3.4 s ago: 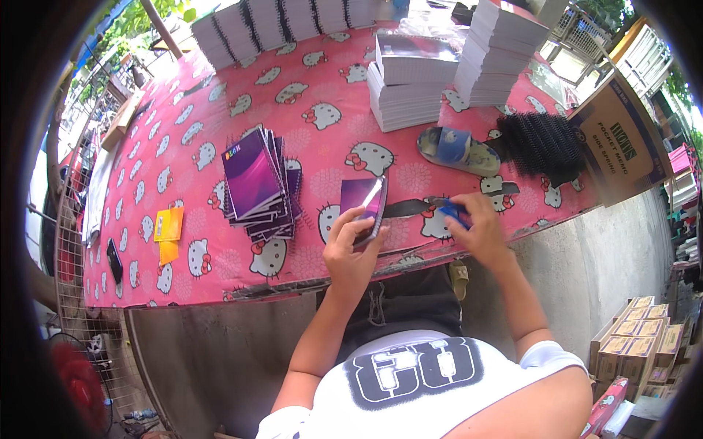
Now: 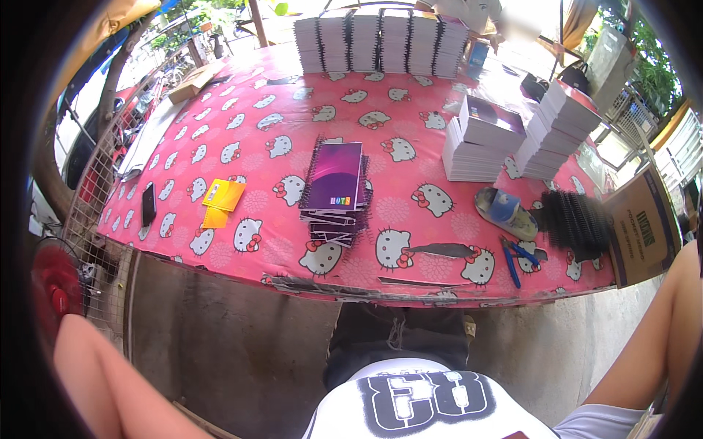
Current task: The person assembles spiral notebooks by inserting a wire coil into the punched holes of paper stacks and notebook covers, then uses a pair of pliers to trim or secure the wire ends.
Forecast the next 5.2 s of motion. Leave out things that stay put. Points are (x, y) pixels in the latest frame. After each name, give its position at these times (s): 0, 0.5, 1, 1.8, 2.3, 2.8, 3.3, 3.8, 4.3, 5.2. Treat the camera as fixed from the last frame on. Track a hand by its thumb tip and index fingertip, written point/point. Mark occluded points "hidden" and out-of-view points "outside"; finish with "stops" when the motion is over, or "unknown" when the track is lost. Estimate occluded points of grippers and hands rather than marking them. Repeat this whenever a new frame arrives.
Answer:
purple spiral notebook: (334, 177) (334, 177) (334, 177) (337, 196) hidden hidden hidden hidden hidden hidden
stack of purple spiral-bound notebooks: (335, 200) (335, 200) (335, 200) (343, 198) (459, 272) (473, 287) (475, 290) (477, 285) (493, 275) (474, 303)

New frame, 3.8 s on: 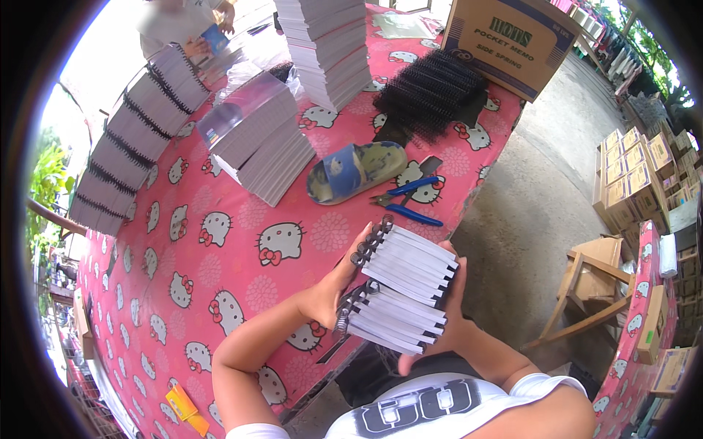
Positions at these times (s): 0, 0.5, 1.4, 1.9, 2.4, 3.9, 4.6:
stack of purple spiral-bound notebooks: (398, 288) (400, 282) (414, 300) (417, 296) (425, 287) (197, 384) (195, 382)
left hand: (358, 338)/(364, 227) (383, 356)/(344, 219) (394, 343)/(385, 235) (390, 354)/(390, 236) (405, 345)/(400, 226) (177, 366)/(193, 360) (174, 413)/(174, 390)
right hand: (396, 367)/(466, 257) (468, 282)/(391, 248) (474, 256)/(404, 246) (465, 253)/(401, 239) (468, 249)/(408, 237) (176, 362)/(199, 336) (152, 319)/(168, 323)

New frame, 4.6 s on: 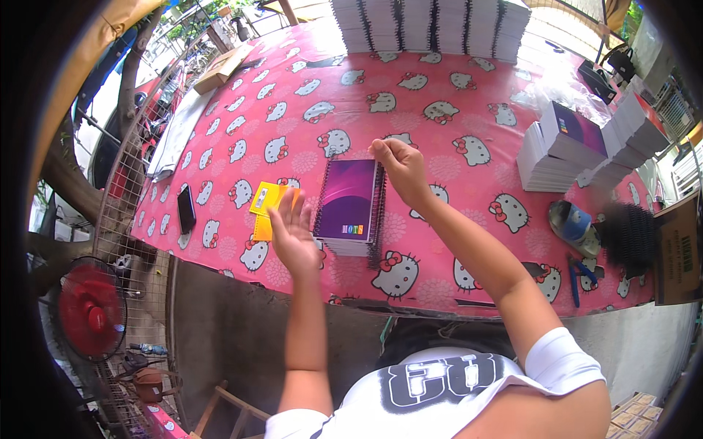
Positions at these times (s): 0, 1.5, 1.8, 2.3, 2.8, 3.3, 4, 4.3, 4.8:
stack of unbound purple-covered notebooks: (561, 147) (561, 147) (561, 147) (561, 147) (553, 148) (503, 178) (480, 216) (490, 224) (490, 224)
purple notebook with punched holes: hidden hidden hidden (571, 125) (561, 127) (511, 155) (496, 192) (502, 206) (512, 207)
left hand: (275, 207)/(292, 192) (273, 196)/(311, 180) (282, 192)/(313, 180) (460, 149)/(475, 149) (524, 129)/(533, 140) (466, 169)/(480, 174) (444, 207)/(466, 204) (440, 211)/(446, 203) (431, 195)/(409, 166)
right hand: (376, 141)/(371, 155) (406, 178)/(387, 181) (390, 186)/(390, 184) (624, 142)/(596, 154) (571, 147)/(553, 149) (550, 147)/(507, 166) (490, 212)/(478, 186) (487, 217)/(467, 199) (484, 208)/(475, 197)

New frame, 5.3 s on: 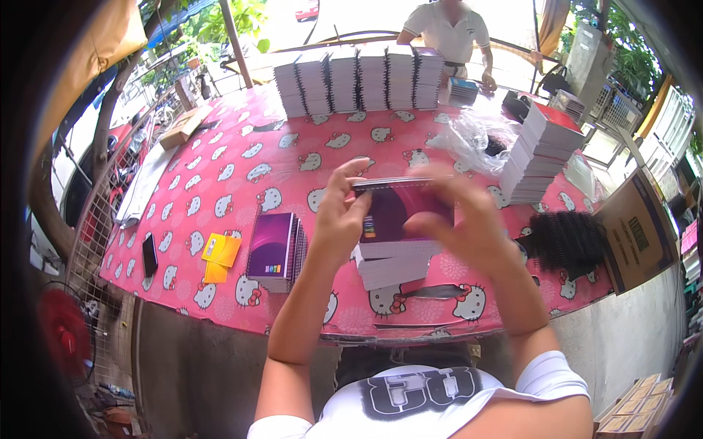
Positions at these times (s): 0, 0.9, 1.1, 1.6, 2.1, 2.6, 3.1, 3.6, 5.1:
purple notebook with punched holes: (404, 210) (419, 212) stops
black wire coil: hidden hidden (537, 227) (494, 202) (482, 202) (478, 204) (474, 200) (459, 195) (462, 191)
blue and grey slide sandal: (496, 245) (496, 245) (496, 245) (496, 245) (496, 245) (496, 245) (496, 245) (496, 245) (450, 160)
left hand: (373, 191)/(363, 161) (426, 193)/(420, 184) (423, 191)/(419, 180) (425, 193)/(424, 183) (432, 197)/(425, 179) (433, 199)/(429, 179) (432, 199)/(436, 183) (432, 201)/(428, 183) (421, 192)/(406, 176)
right hand: (408, 229)/(400, 200) (528, 219)/(538, 217) (533, 229)/(540, 226) (477, 203)/(475, 187) (461, 201)/(459, 193) (458, 201)/(460, 189) (455, 193)/(460, 184) (448, 197)/(456, 193) (475, 184)/(459, 149)

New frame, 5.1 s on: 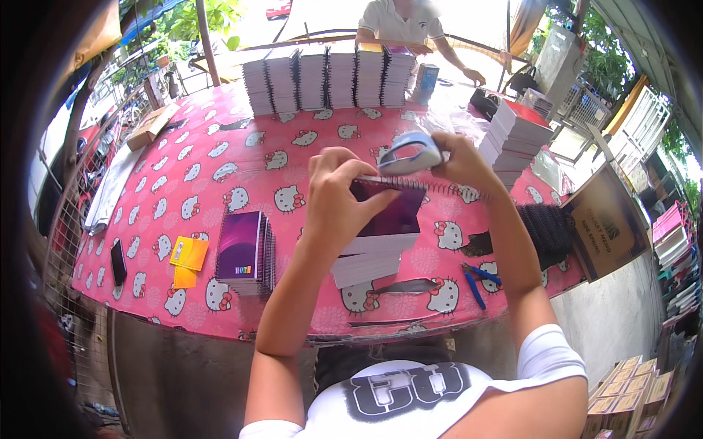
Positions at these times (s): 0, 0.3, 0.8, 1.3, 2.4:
blue-handled pliers: (477, 280) (477, 280) (477, 280) (475, 275) (466, 265)
purple notebook with punched holes: (382, 209) (376, 208) (372, 209) (348, 173) (261, 188)
black wire coil: (426, 185) (400, 183) (377, 184) (370, 171) (261, 180)
blue and grey slide sandal: (413, 155) (441, 138) (386, 151) (439, 224) (439, 224)
left hand: (384, 188)/(369, 173) (368, 193)/(347, 171) (337, 195)/(327, 172) (368, 219)/(356, 208) (228, 194)/(219, 186)
right hand: (438, 178)/(422, 144) (423, 172)/(412, 146) (405, 168)/(395, 142) (458, 274)/(478, 250) (456, 275)/(463, 258)

